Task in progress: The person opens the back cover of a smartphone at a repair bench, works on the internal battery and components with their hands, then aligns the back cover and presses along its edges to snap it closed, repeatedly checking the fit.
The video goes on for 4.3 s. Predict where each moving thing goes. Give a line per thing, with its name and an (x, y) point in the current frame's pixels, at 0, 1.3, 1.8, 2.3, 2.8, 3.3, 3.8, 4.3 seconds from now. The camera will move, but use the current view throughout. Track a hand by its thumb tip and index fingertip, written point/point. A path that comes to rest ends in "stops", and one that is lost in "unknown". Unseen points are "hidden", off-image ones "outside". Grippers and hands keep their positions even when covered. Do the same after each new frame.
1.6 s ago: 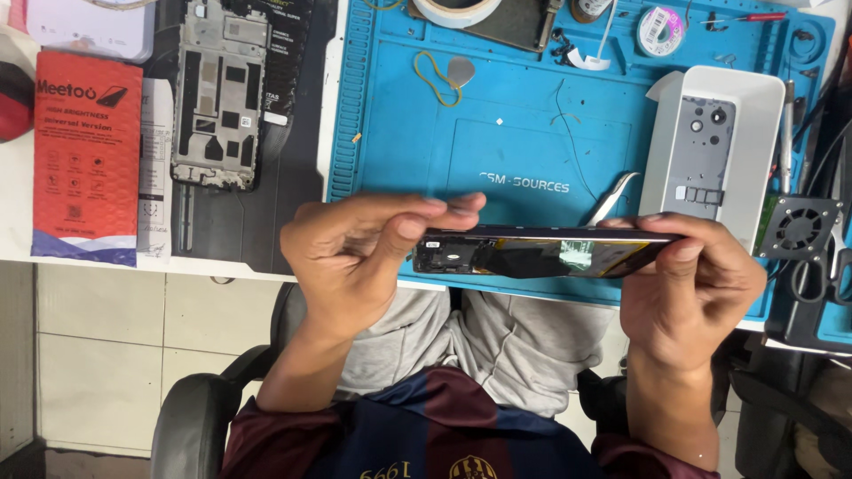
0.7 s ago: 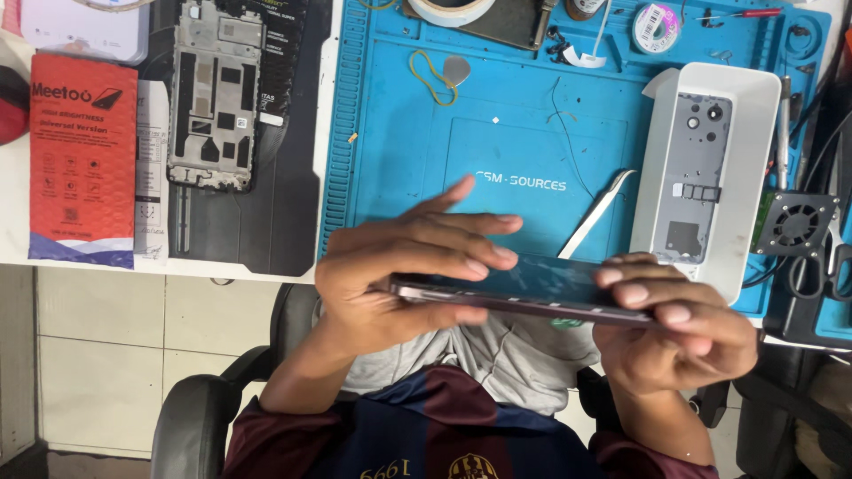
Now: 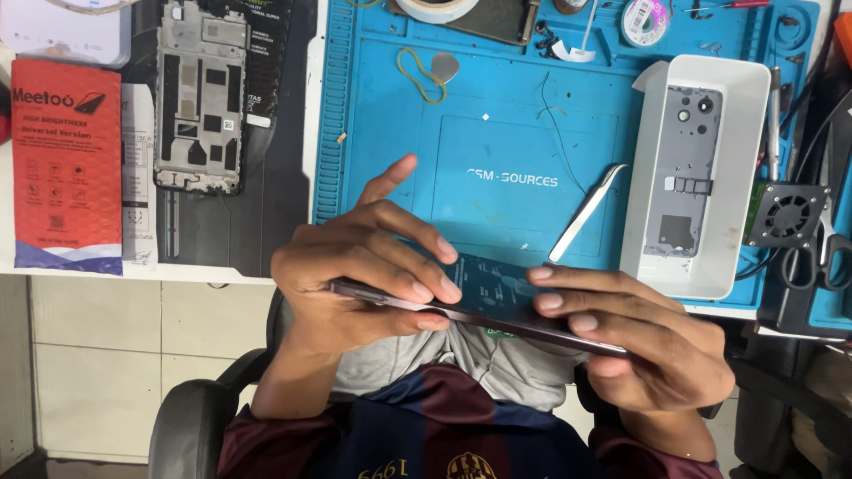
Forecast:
black smartphone with exposed back: (486, 299) (561, 254) (564, 274) (487, 217) (503, 206) (505, 218) (516, 232) (521, 250)
left hand: (447, 324)/(417, 295) (529, 344)/(498, 299) (553, 381)/(523, 347) (440, 200)/(424, 196) (456, 156)/(454, 160) (454, 185)/(456, 178) (460, 211)/(462, 204) (453, 247)/(473, 224)
right hand: (604, 359)/(581, 307) (574, 204)/(556, 199) (598, 219)/(551, 197) (582, 226)/(561, 211) (469, 264)/(557, 164) (478, 268)/(564, 181) (490, 270)/(579, 190) (498, 281)/(585, 206)

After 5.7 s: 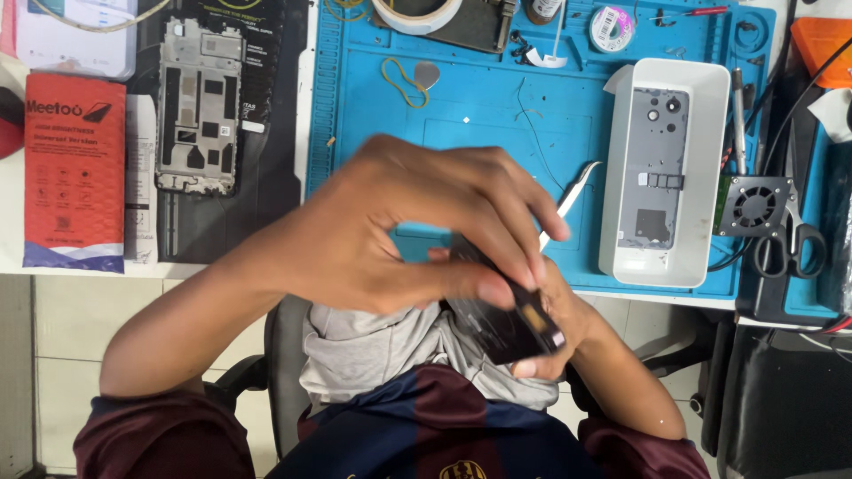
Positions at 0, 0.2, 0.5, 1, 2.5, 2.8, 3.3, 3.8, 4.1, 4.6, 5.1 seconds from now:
black smartphone with exposed back: (503, 303) (493, 267) (487, 260) (492, 250) (497, 240) (550, 210) (605, 191) (584, 200) (581, 203) (584, 197) (579, 206)
left hand: (506, 310)/(513, 283) (485, 235)/(493, 228) (475, 218)/(485, 207) (483, 205)/(483, 199) (520, 260)/(517, 201) (576, 278)/(559, 126) (611, 289)/(629, 129) (590, 276)/(598, 134) (587, 283)/(598, 141) (592, 295)/(595, 142) (584, 300)/(598, 157)
right hand: (519, 373)/(457, 266) (551, 318)/(445, 247) (536, 308)/(443, 226) (539, 297)/(449, 234) (534, 300)/(464, 217) (577, 289)/(508, 193) (598, 277)/(591, 170) (568, 276)/(588, 171) (561, 282)/(591, 177) (575, 283)/(578, 170) (560, 293)/(586, 180)

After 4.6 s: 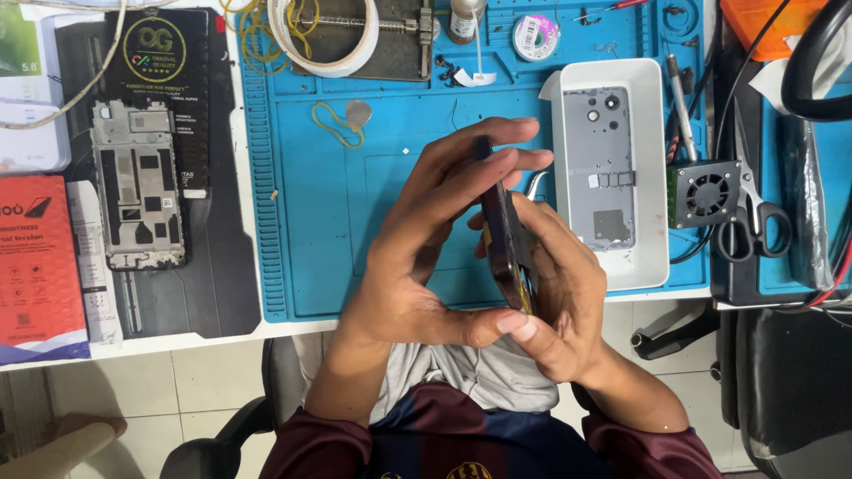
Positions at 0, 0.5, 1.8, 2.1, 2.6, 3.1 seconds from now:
black smartphone with exposed back: (503, 233) (499, 243) (527, 226) (532, 219) (531, 216) (524, 216)
left hand: (521, 335)/(486, 189) (512, 344)/(488, 206) (505, 276)/(460, 192) (497, 257)/(458, 251) (497, 262)/(460, 244) (479, 296)/(454, 242)
right hand: (509, 320)/(507, 195) (499, 330)/(516, 205) (492, 275)/(604, 187) (489, 263)/(611, 184) (492, 260)/(606, 182) (489, 277)/(584, 176)

